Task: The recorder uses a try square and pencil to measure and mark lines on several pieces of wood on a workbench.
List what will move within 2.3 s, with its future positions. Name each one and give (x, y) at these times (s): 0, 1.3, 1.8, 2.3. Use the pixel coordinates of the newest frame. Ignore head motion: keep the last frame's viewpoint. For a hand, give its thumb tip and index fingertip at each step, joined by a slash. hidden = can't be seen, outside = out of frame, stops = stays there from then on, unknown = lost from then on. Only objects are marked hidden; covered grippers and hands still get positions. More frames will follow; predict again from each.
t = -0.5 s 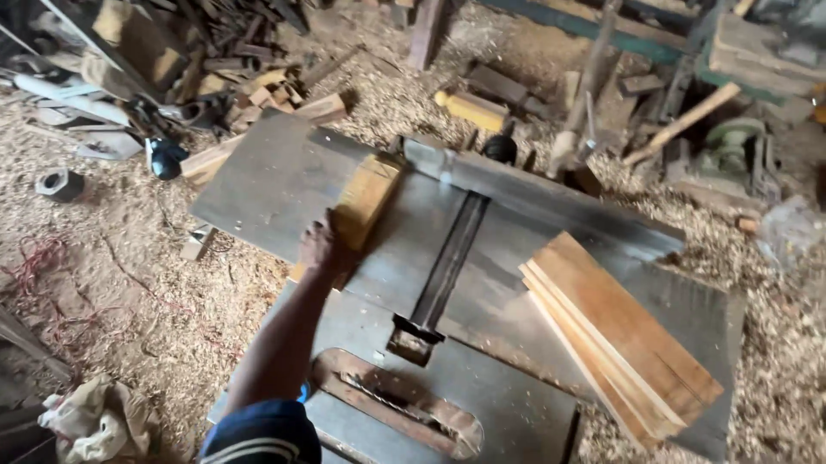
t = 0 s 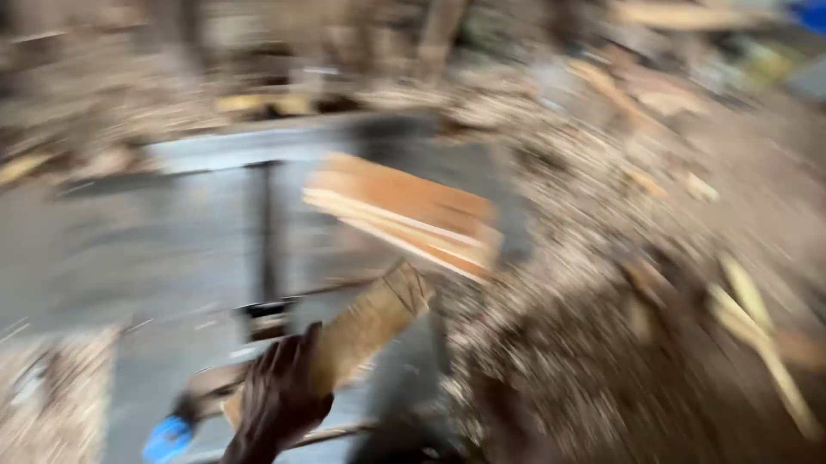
thick yellowish wood block: (346, 340) outside outside outside
right hand: (454, 457)/(444, 428) outside outside outside

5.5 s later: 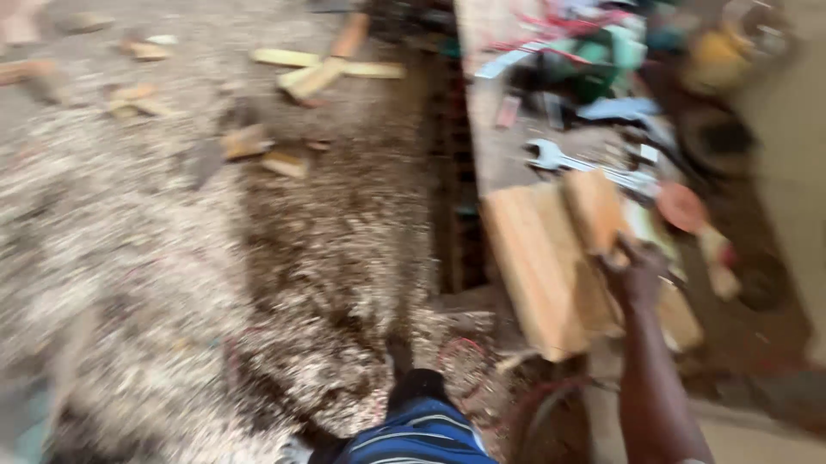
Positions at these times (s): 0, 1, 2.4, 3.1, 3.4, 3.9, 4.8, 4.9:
orange wooden plank: (607, 238) hidden (594, 293) stops
reddish-brown wooden plank: hidden outside (539, 283) (496, 300) stops
light orange wooden plank: hidden hidden hidden hidden (244, 441) outside outside outside
right hand: (591, 261)/(615, 239) outside (516, 324)/(556, 280) (492, 339)/(499, 346) (464, 347)/(485, 311) outside outside outside

